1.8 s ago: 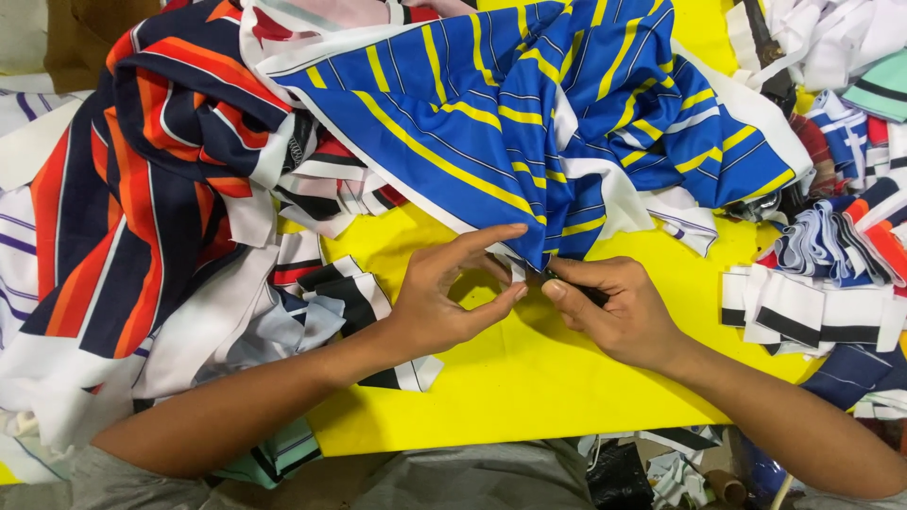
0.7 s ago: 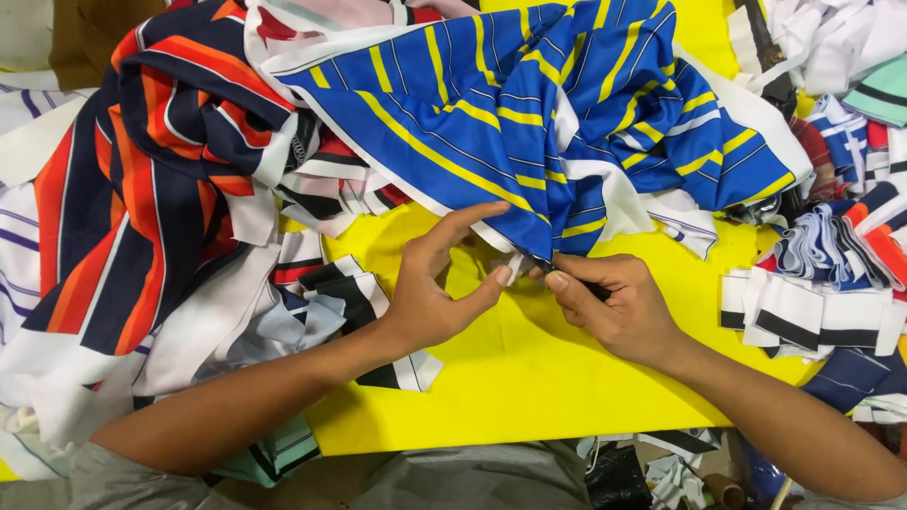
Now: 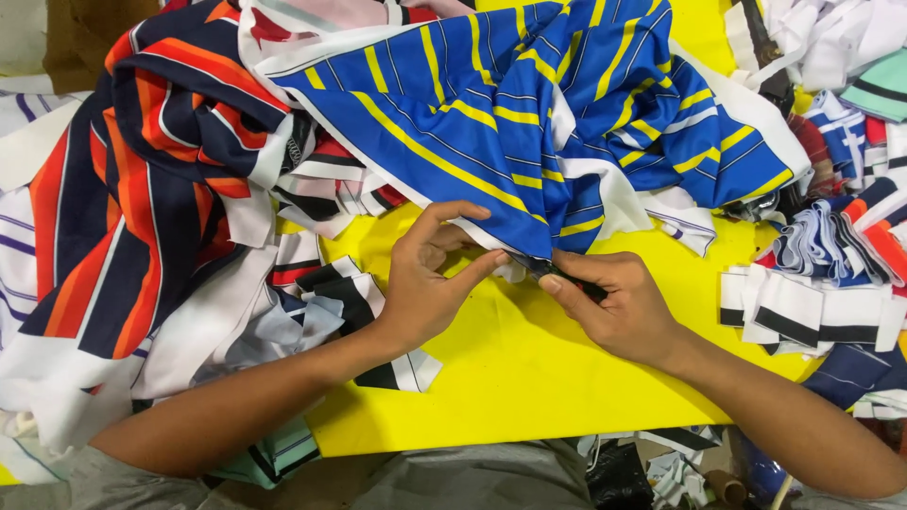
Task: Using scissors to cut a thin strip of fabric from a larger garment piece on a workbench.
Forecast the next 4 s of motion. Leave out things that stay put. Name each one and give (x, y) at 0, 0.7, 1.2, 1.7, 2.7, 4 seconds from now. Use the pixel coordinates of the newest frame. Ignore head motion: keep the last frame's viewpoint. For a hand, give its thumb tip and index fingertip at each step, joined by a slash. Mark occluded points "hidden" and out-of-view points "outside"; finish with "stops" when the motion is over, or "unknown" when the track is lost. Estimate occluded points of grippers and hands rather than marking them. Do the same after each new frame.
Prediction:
left hand: (502, 257)/(487, 211) (506, 266)/(474, 230) (506, 268)/(474, 233) (507, 269)/(475, 231) (505, 268)/(468, 234) (502, 263)/(461, 230)

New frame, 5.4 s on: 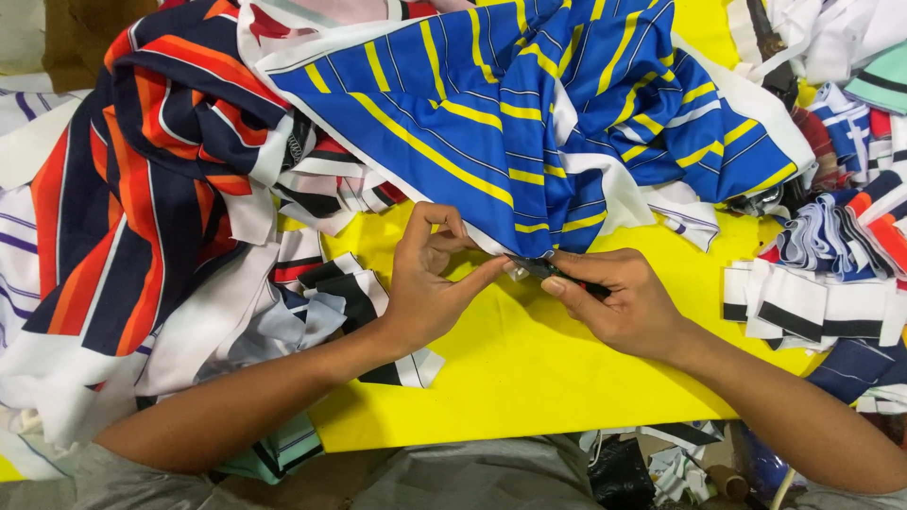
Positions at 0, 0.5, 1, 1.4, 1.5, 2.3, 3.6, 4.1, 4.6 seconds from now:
left hand: (506, 262)/(463, 230) (505, 262)/(464, 233) (504, 262)/(462, 233) (502, 268)/(464, 240) (504, 269)/(467, 239) (503, 252)/(490, 217) (503, 260)/(482, 220) stops

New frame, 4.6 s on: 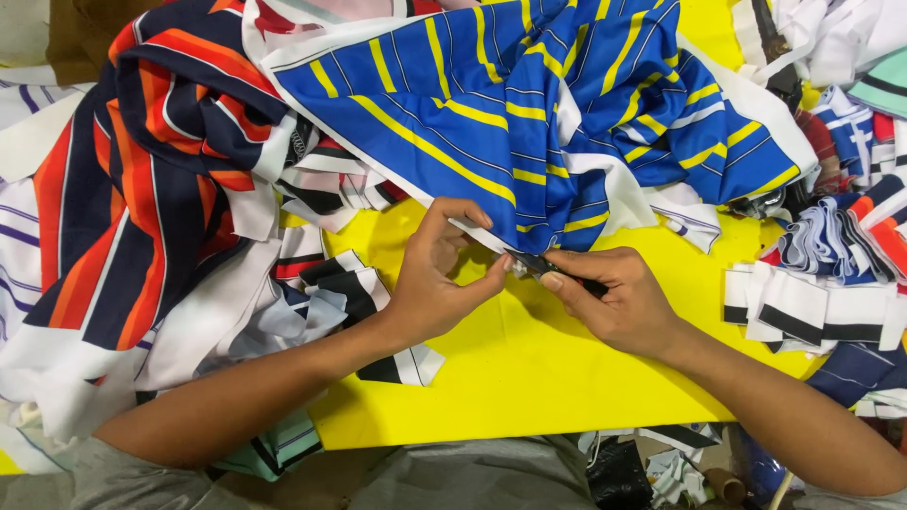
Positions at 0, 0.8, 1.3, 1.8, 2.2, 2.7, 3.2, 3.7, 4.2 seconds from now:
left hand: (509, 264)/(484, 223) (504, 250)/(476, 214) (501, 248)/(473, 220) (501, 250)/(472, 225) (505, 257)/(471, 232) (506, 258)/(470, 233) (505, 259)/(465, 228) (506, 262)/(466, 232) (509, 267)/(468, 230)

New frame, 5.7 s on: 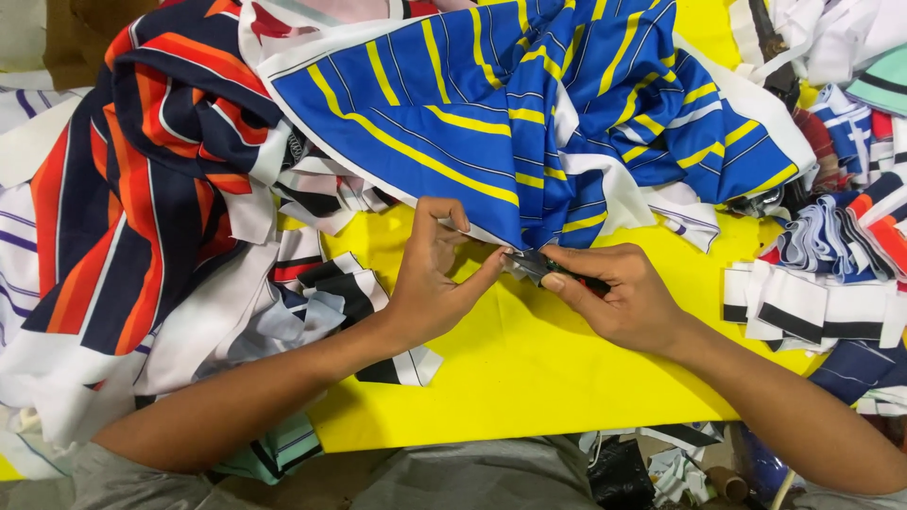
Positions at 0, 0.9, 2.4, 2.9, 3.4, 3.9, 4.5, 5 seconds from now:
red-handled thread snips: (557, 271) (559, 270) (559, 272) (558, 273) (557, 273) (566, 263) (585, 237) (680, 193)
left hand: (505, 259)/(471, 226) (500, 263)/(466, 231) (501, 268)/(462, 230) (502, 271)/(464, 235) (503, 270)/(462, 234) (498, 252)/(490, 223) (455, 187)/(452, 126) (470, 236)/(454, 221)
right hand: (558, 279)/(538, 249) (559, 280)/(537, 251) (554, 275)/(532, 245) (559, 282)/(537, 252) (560, 283)/(539, 254) (560, 272)/(540, 245) (576, 253)/(574, 225) (637, 194)/(655, 203)

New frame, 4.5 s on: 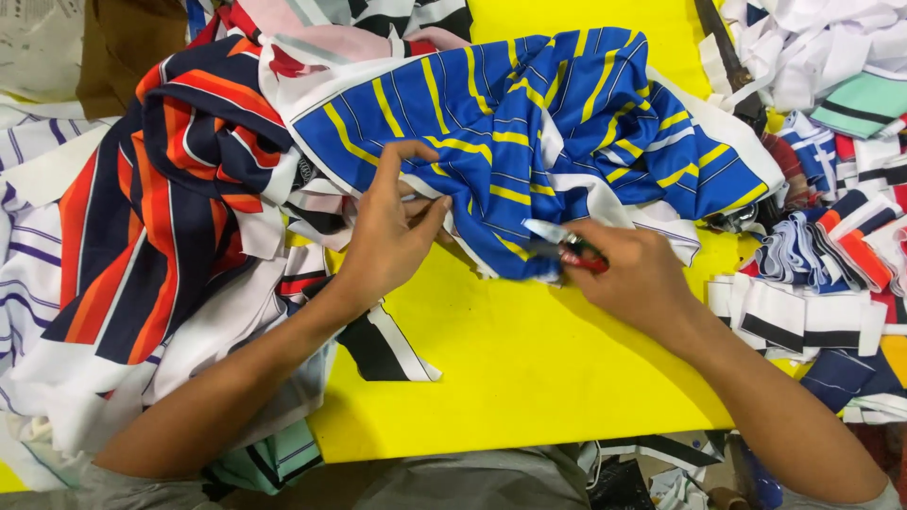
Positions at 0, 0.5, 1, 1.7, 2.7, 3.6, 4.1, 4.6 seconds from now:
blue fabric with yellow stripes and white border: (527, 146) (523, 130) (524, 121) (525, 137) (541, 128) (537, 126) (520, 145) (514, 152)
red-handled thread snips: (570, 249) (652, 207) (583, 195) (568, 224) (587, 220) (584, 216) (576, 246) (578, 249)
left hand: (448, 202)/(444, 148) (461, 247)/(447, 233) (462, 226)/(467, 221) (491, 231)/(497, 221) (502, 225)/(513, 201) (506, 229)/(505, 223) (481, 284)/(469, 245) (468, 253)/(441, 222)
right hand: (562, 265)/(559, 239) (614, 208)/(630, 216) (589, 209)/(584, 184) (547, 233)/(555, 235) (540, 239)/(589, 242) (532, 213)/(565, 221) (517, 251)/(560, 272) (510, 261)/(561, 285)

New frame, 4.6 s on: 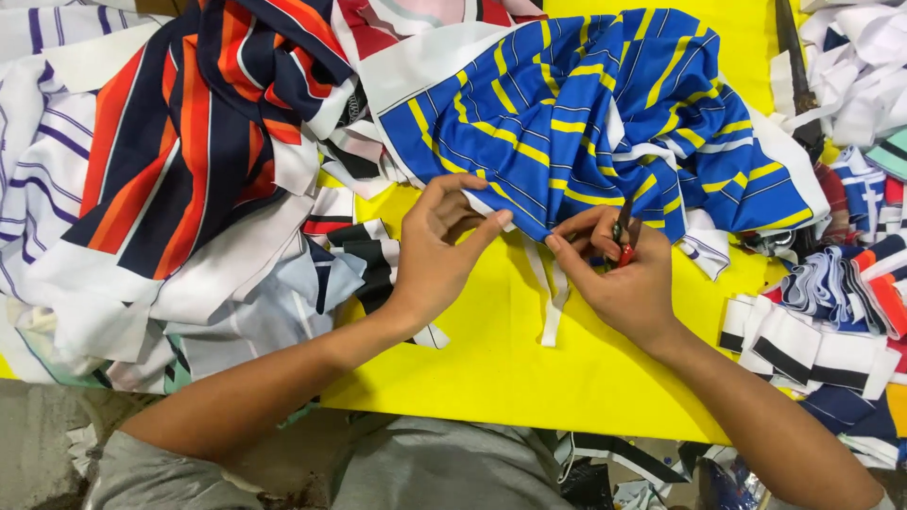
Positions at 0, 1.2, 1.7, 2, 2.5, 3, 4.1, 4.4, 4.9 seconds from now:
blue fabric with yellow stripes and white border: (581, 125) hidden (687, 98) (691, 93) (678, 87) (676, 98) (673, 104) stops
red-handled thread snips: (624, 237) (830, 66) (675, 166) (701, 165) (634, 196) (603, 240) (595, 229) (593, 231) (589, 238)
right hand: (550, 238)/(599, 271) (779, 71)/(818, 95) (659, 172)/(663, 166) (670, 169)/(679, 187) (603, 195)/(620, 199) (606, 201)/(583, 246) stops

